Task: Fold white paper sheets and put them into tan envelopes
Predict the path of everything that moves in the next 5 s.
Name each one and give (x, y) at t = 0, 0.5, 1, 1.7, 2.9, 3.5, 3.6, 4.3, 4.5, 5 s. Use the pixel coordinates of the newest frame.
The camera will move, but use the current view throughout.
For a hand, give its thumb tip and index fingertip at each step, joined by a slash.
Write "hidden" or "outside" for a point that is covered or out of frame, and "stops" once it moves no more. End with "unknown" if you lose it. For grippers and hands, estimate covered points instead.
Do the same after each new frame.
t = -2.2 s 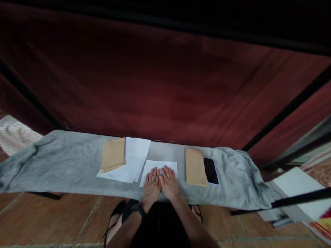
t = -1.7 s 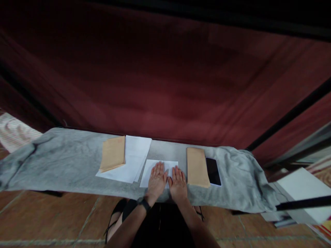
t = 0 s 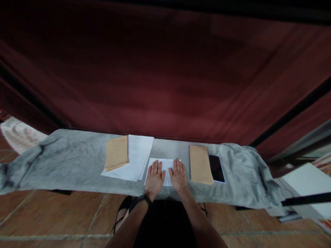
left hand: (163, 172)/(160, 163) (163, 172)/(161, 163) (160, 178)/(157, 167) (166, 191)/(166, 179) (163, 190)/(163, 179) (168, 170)/(166, 161) (165, 171)/(163, 161) (162, 172)/(161, 161) (162, 171)/(162, 161) (164, 181)/(165, 171)
right hand: (171, 169)/(175, 161) (170, 179)/(170, 169) (173, 184)/(175, 173) (174, 186)/(176, 175) (170, 177)/(172, 168) (171, 178)/(171, 169) (171, 178)/(171, 169) (168, 168)/(168, 161) (172, 168)/(174, 160) (174, 170)/(177, 162)

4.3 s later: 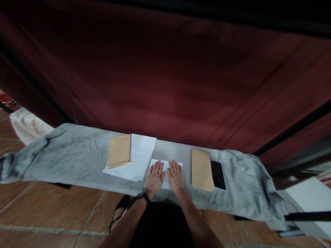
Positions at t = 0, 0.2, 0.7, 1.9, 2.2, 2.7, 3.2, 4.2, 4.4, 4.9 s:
left hand: (163, 174)/(163, 163) (163, 174)/(163, 163) (165, 184)/(166, 173) (162, 200)/(166, 186) (158, 203)/(163, 187) (152, 199)/(154, 183) (162, 194)/(162, 180) (172, 183)/(173, 171) (171, 175)/(170, 165) (159, 179)/(157, 168)
right hand: (169, 171)/(169, 164) (174, 171)/(175, 163) (175, 173)/(178, 165) (174, 191)/(177, 179) (177, 196)/(180, 182) (180, 201)/(183, 187) (171, 194)/(174, 182) (177, 196)/(180, 184) stops

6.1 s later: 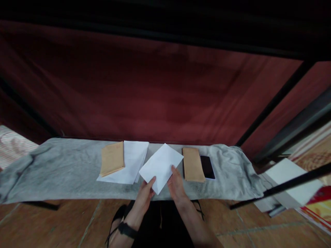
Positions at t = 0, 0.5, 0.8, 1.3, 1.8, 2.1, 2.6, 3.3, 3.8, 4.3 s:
folded white paper sheet: (161, 167) (163, 174) stops
left hand: (154, 177)/(153, 174) (150, 177)/(147, 165) (152, 179)/(152, 169) (158, 181)/(156, 171) (158, 180)/(157, 170) (160, 180)/(160, 171) (160, 180)/(160, 171) (161, 172)/(160, 165) (156, 174)/(155, 166) (157, 174)/(155, 166)
right hand: (173, 166)/(167, 164) (176, 182)/(175, 185) (173, 184)/(169, 187) (166, 184)/(167, 173) (171, 186)/(174, 175) (168, 180)/(169, 171) (162, 175)/(162, 167) (164, 172)/(164, 164) (167, 171)/(169, 163) (165, 178)/(166, 169)

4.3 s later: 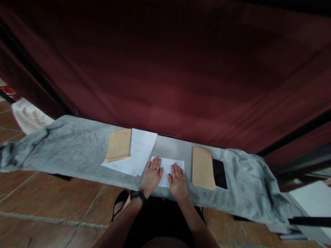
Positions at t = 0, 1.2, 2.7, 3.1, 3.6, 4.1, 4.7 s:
left hand: (161, 169)/(160, 161) (160, 169)/(160, 161) (168, 200)/(170, 187) (168, 199)/(171, 185) (169, 202)/(170, 186) (165, 200)/(167, 184) (176, 183)/(175, 170)
right hand: (170, 176)/(173, 166) (174, 172)/(177, 163) (162, 178)/(158, 172) (167, 165)/(166, 158) (171, 184)/(169, 174) (178, 195)/(178, 181) (181, 197)/(182, 184)

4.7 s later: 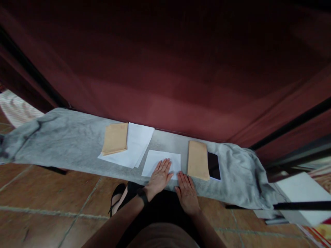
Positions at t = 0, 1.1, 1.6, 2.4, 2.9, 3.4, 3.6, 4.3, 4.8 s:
folded white paper sheet: (162, 165) (162, 164) (163, 164) (163, 165) (163, 164) (167, 157) (167, 168) (167, 164) (167, 164)
left hand: (172, 174)/(172, 163) (160, 163)/(159, 154) (160, 163)/(159, 154) (147, 163)/(145, 160) (154, 163)/(150, 164) (159, 169)/(163, 167) (158, 183)/(163, 182) (155, 167)/(154, 158) (155, 167)/(153, 157)
right hand: (177, 188)/(178, 175) (166, 161)/(168, 153) (172, 172)/(175, 162) (175, 184)/(178, 172) (175, 184)/(178, 172) (181, 182)/(184, 170) (183, 187)/(183, 171) (179, 173)/(177, 173) (177, 171)/(180, 162)

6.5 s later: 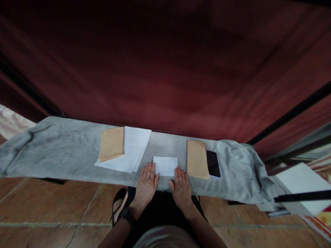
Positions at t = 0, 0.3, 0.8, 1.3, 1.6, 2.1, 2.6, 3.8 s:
left hand: (157, 177)/(155, 165) (165, 180)/(166, 168) (161, 169)/(162, 160) (157, 167)/(155, 158) (162, 167)/(159, 158) (163, 168)/(160, 159) (159, 169)/(161, 159) (169, 177)/(168, 167)
right hand: (171, 182)/(175, 170) (173, 178)/(175, 169) (165, 168)/(166, 159) (170, 168)/(176, 159) (171, 168)/(176, 159) (172, 167)/(176, 159) (163, 168)/(166, 160) (172, 170)/(175, 161)

